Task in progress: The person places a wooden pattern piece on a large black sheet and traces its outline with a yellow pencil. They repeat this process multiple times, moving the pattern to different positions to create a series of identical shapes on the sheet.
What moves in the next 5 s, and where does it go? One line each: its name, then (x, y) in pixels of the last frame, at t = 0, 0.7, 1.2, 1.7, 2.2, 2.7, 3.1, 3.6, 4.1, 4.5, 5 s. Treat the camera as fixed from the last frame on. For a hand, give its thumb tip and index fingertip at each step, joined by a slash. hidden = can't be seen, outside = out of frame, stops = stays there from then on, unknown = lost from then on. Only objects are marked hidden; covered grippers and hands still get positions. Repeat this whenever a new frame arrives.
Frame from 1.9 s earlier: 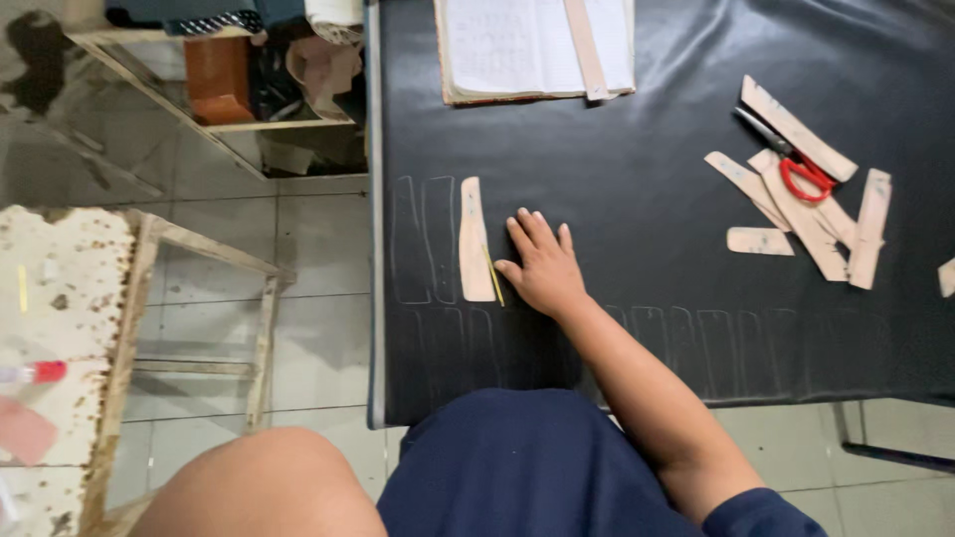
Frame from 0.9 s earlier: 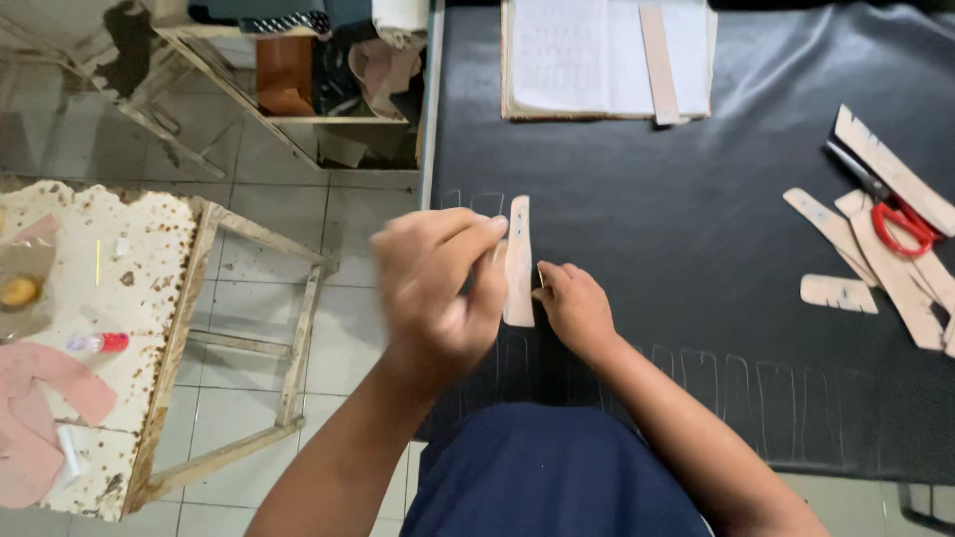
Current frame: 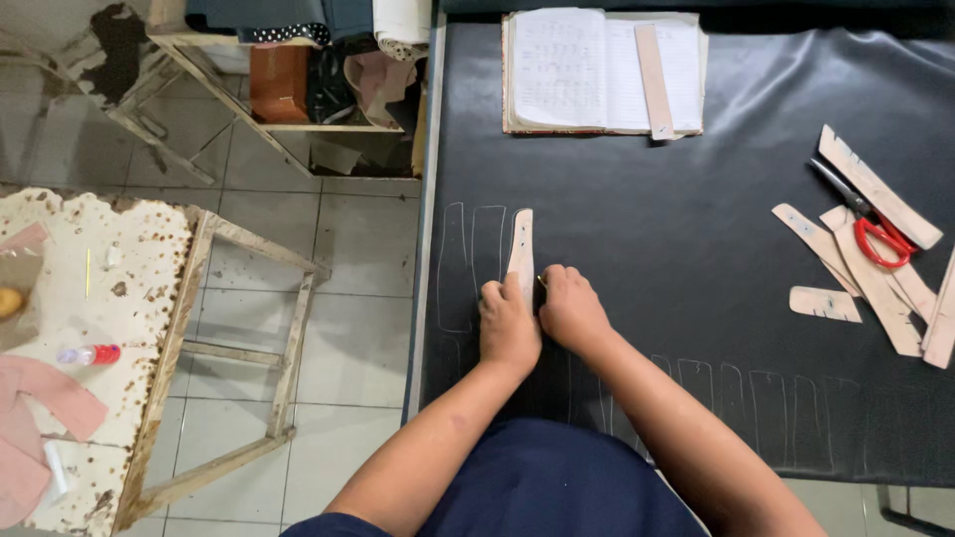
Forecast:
tapered wooden pattern piece: (521, 272) (564, 295) (554, 277) (551, 269) (552, 270) (554, 270) (554, 268) (560, 267) (558, 271) stops
thin yellow pencil: (540, 279) (603, 295) (585, 302) (582, 302) (582, 305) (583, 307) (584, 304) (588, 300) (560, 259) (551, 272) (558, 208)
left hand: (528, 314)/(510, 275) (535, 285)/(540, 273) (541, 326)/(538, 279) (541, 318)/(536, 271) (542, 318)/(537, 272) (543, 317)/(540, 272) (544, 317)/(541, 271) (551, 314)/(549, 280) (577, 308)/(566, 280) (575, 316)/(565, 302) (566, 305)/(564, 288)
right hand: (549, 294)/(548, 280) (595, 307)/(580, 315) (565, 309)/(573, 296) (565, 315)/(565, 287) (565, 318)/(565, 287) (567, 320)/(568, 288) (567, 317)/(568, 285) (576, 312)/(573, 287) (555, 262)/(561, 262) (547, 270)/(553, 267) (558, 210)/(562, 209)

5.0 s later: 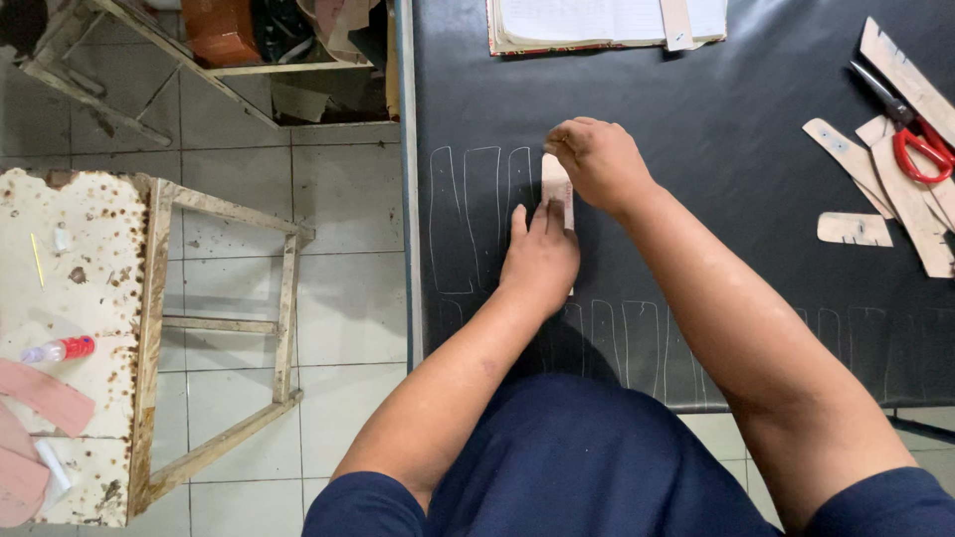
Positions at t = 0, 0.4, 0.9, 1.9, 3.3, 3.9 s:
thin yellow pencil: (551, 145) (583, 145) (581, 252) (575, 297) (572, 272) hidden
left hand: (563, 252)/(560, 233) (557, 250)/(560, 226) (557, 270)/(560, 218) (556, 255)/(557, 226) (542, 243)/(547, 225) (559, 248)/(534, 207)
right hand: (549, 147)/(553, 145) (582, 143)/(584, 139) (583, 257)/(583, 253) (576, 303)/(575, 294) (573, 276)/(573, 270) (606, 269)/(595, 265)

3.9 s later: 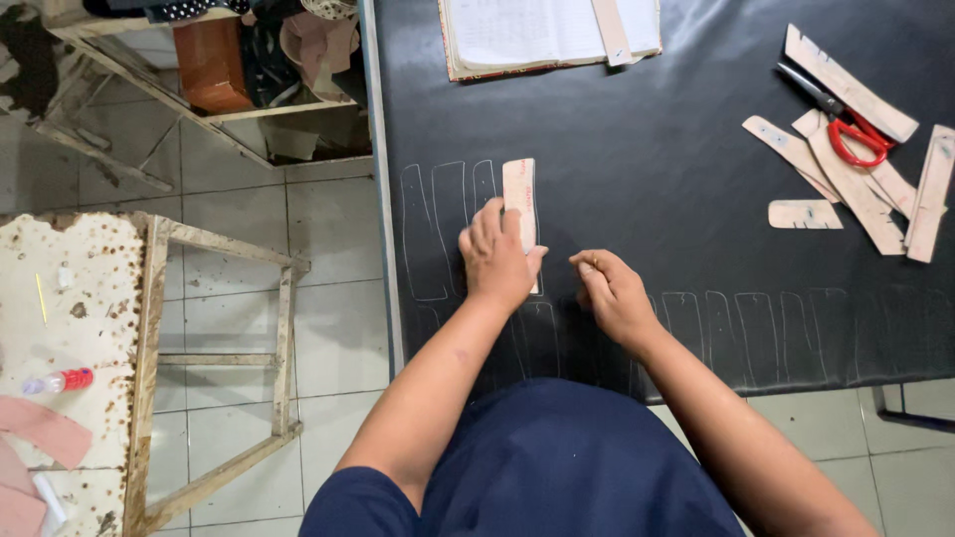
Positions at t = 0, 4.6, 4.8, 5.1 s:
tapered wooden pattern piece: (524, 225) (563, 225) stops
right hand: (584, 266)/(574, 264) (574, 264)/(585, 250) stops

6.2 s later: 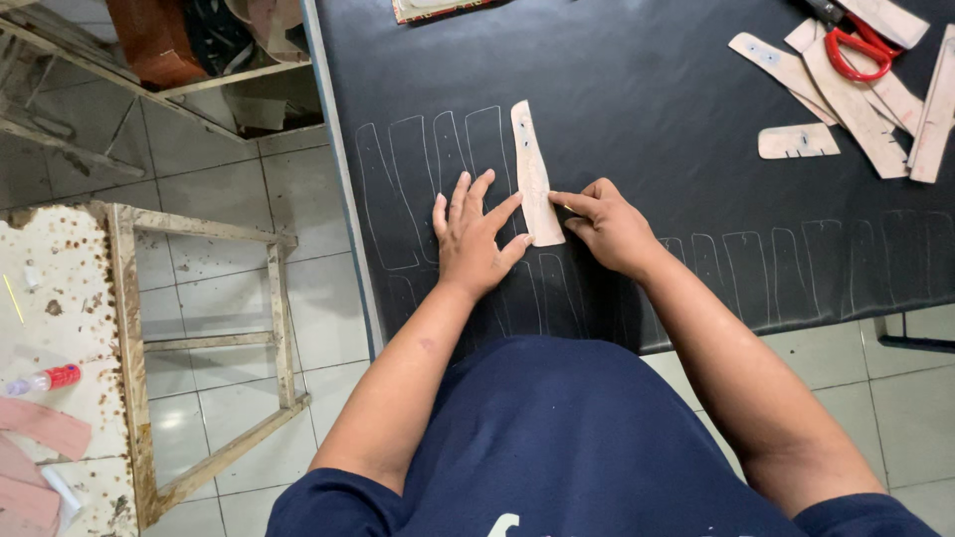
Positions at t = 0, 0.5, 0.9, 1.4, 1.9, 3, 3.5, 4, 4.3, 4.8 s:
thin yellow pencil: (569, 209) (568, 214) (566, 214) (567, 207) (531, 184) (532, 103) (556, 187) (574, 251) (566, 255) (537, 236)
left hand: (529, 242)/(520, 198) (530, 244)/(520, 201) (528, 244)/(519, 201) (532, 247)/(526, 209) (547, 239)/(529, 198) (540, 224)/(538, 196) (535, 238)/(536, 197) (533, 242)/(533, 190) (531, 230)/(534, 193) (510, 196)/(532, 193)
right hand: (570, 225)/(553, 195) (565, 233)/(552, 196) (564, 234)/(551, 197) (564, 227)/(554, 196) (529, 179)/(533, 176) (526, 97)/(529, 94) (556, 188)/(556, 185) (575, 254)/(575, 249) (563, 258)/(565, 252) (537, 237)/(538, 233)

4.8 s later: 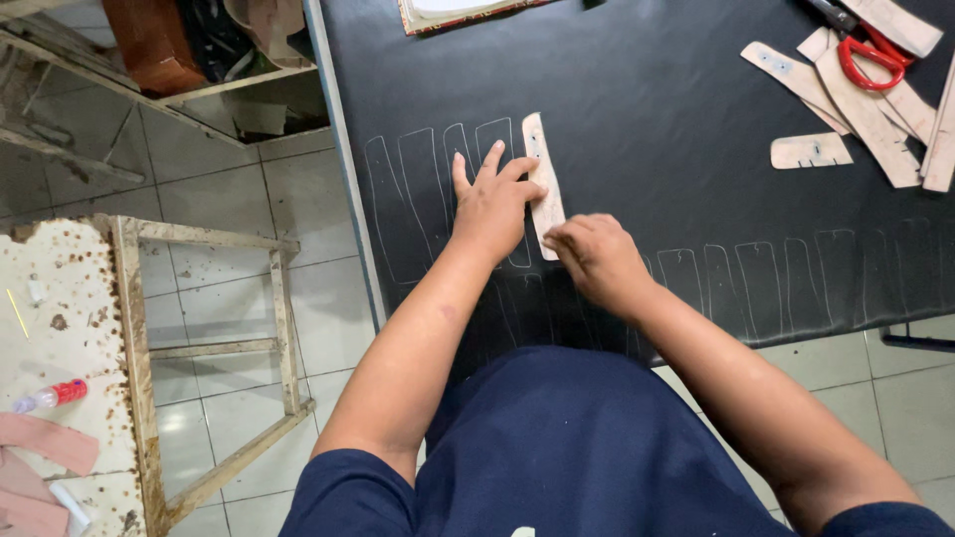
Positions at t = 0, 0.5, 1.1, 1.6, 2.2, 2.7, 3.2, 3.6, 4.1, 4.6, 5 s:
tapered wooden pattern piece: (545, 188) (547, 192) (547, 195) (546, 199) (537, 199) (543, 207) (546, 201) (558, 148) (574, 180) (566, 182) (566, 185)
thin yellow pencil: (551, 242) (560, 159) (551, 145) (554, 172) (557, 204) (564, 209) (580, 184) (605, 151) (611, 192) stops
left hand: (522, 201)/(544, 198) (540, 222)/(544, 198) (538, 225)/(539, 204) (538, 230)/(537, 183) (530, 234)/(524, 178) (537, 241)/(532, 187) (541, 233)/(534, 177) (536, 221)/(510, 158) (532, 221)/(530, 171) (567, 239)/(549, 179) (568, 241)/(550, 182)
right hand: (550, 243)/(551, 238) (568, 160)/(569, 157) (557, 148)/(556, 139) (568, 142)/(565, 135) (544, 220)/(551, 178) (552, 222)/(558, 185) (556, 185)/(565, 174) (573, 156)/(568, 147) (603, 202)/(589, 182) (589, 225)/(586, 181) (587, 229)/(585, 183)

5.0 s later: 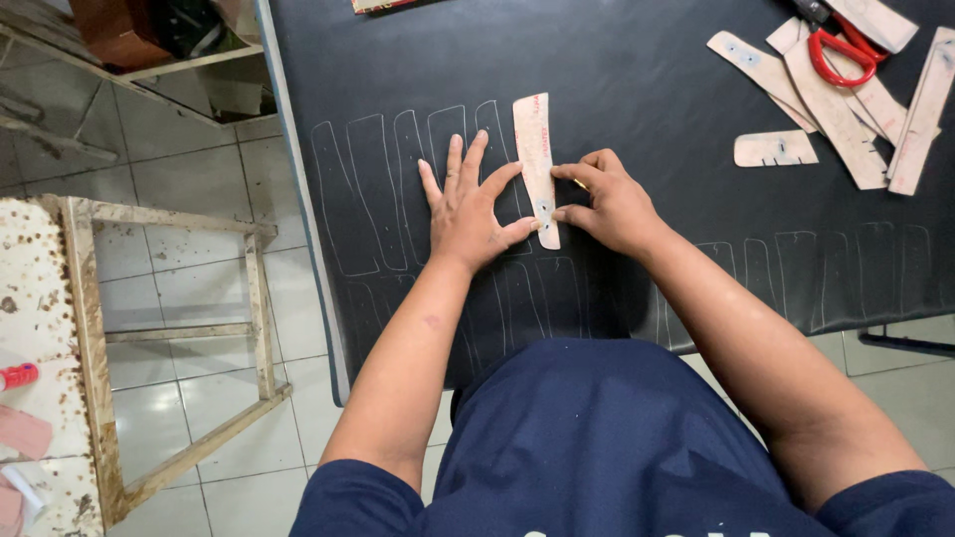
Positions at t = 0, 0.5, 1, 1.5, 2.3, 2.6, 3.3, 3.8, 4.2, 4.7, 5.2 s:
thin yellow pencil: (579, 183) (578, 186) (577, 187) (578, 188) (571, 168) (538, 168) (519, 100) (556, 90) (565, 187) (574, 249) (557, 249)
right hand: (556, 217)/(555, 169) (557, 217)/(554, 170) (556, 219)/(555, 173) (555, 220)/(554, 173) (559, 185)/(557, 160) (533, 158)/(535, 156) (515, 100)/(521, 94) (556, 88)/(560, 84) (567, 189)/(567, 185) (575, 254)/(575, 248) (557, 253)/(556, 243)

